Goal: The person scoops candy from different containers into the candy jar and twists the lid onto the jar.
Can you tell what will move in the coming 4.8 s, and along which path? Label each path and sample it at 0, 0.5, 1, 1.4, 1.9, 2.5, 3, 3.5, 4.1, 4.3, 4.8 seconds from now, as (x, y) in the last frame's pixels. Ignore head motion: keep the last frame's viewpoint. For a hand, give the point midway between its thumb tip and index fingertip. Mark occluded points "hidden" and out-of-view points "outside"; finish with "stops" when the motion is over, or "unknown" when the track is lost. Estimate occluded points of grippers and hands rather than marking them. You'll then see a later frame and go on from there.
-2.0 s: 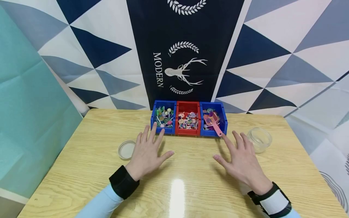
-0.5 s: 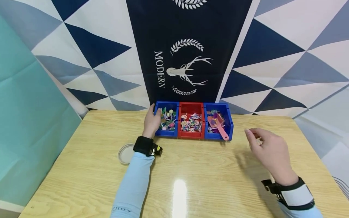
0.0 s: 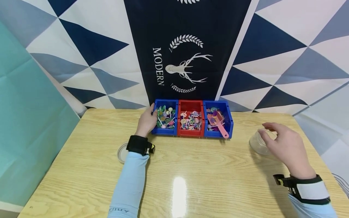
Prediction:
clear round jar: (261, 142) (262, 142) (263, 142) (262, 143) (259, 147) (254, 149) (252, 150) (246, 153) (237, 155) (231, 156) (215, 157)
right hand: (267, 128) (265, 133) (268, 136) (267, 137) (264, 141) (258, 144) (256, 146) (251, 149) (241, 152) (234, 154) (217, 155)

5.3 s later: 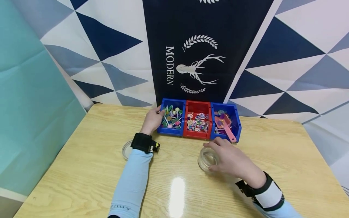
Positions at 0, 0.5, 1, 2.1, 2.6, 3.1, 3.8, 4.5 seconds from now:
clear round jar: (209, 159) (197, 158) (191, 157) stops
right hand: (211, 158) (199, 158) (193, 157) (193, 152) (223, 129) (230, 129) (228, 130) (233, 126)

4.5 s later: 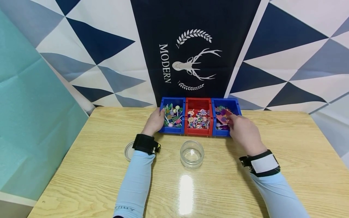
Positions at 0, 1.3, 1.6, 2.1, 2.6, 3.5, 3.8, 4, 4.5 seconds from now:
pink plastic scoop: (225, 119) (233, 119) (236, 117) (236, 117) (238, 120) (234, 120) (233, 120) (232, 121) (230, 121)
right hand: (235, 122) (245, 120) (247, 118) (248, 118) (250, 119) (243, 121) (241, 121) (243, 122) (243, 124)

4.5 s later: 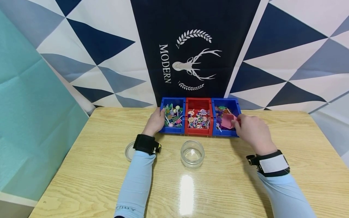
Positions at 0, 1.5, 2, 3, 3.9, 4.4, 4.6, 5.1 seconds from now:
pink plastic scoop: (230, 121) (227, 120) (229, 119) (227, 116) (227, 116) (227, 115) (228, 115) (229, 114)
right hand: (243, 124) (238, 124) (239, 123) (237, 122) (238, 123) (236, 122) (237, 121) (240, 120)

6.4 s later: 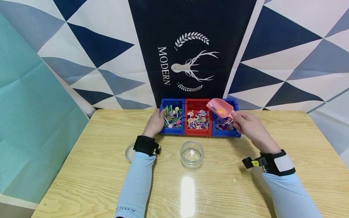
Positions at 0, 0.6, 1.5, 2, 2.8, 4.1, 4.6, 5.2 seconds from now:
pink plastic scoop: (224, 110) (208, 135) (205, 147) (205, 146) (207, 146) (234, 119) (230, 120) (230, 121)
scoopful of yellow and purple lollipops: (218, 110) (205, 138) (201, 150) (202, 150) (191, 154) stops
right hand: (238, 116) (224, 136) (220, 147) (218, 148) (221, 147) (244, 118) (240, 120) (240, 121)

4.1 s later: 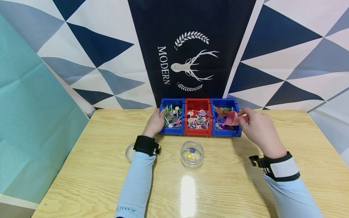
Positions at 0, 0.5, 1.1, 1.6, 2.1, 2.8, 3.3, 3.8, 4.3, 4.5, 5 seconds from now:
pink plastic scoop: (234, 119) (230, 120) (230, 120) (228, 118) (225, 118) (225, 117) (225, 117) (227, 117) (230, 116) (230, 115) (231, 113)
right hand: (245, 117) (240, 120) (240, 121) (239, 119) (236, 122) (234, 122) (233, 121) (238, 119) (242, 117) (243, 117) (245, 116)

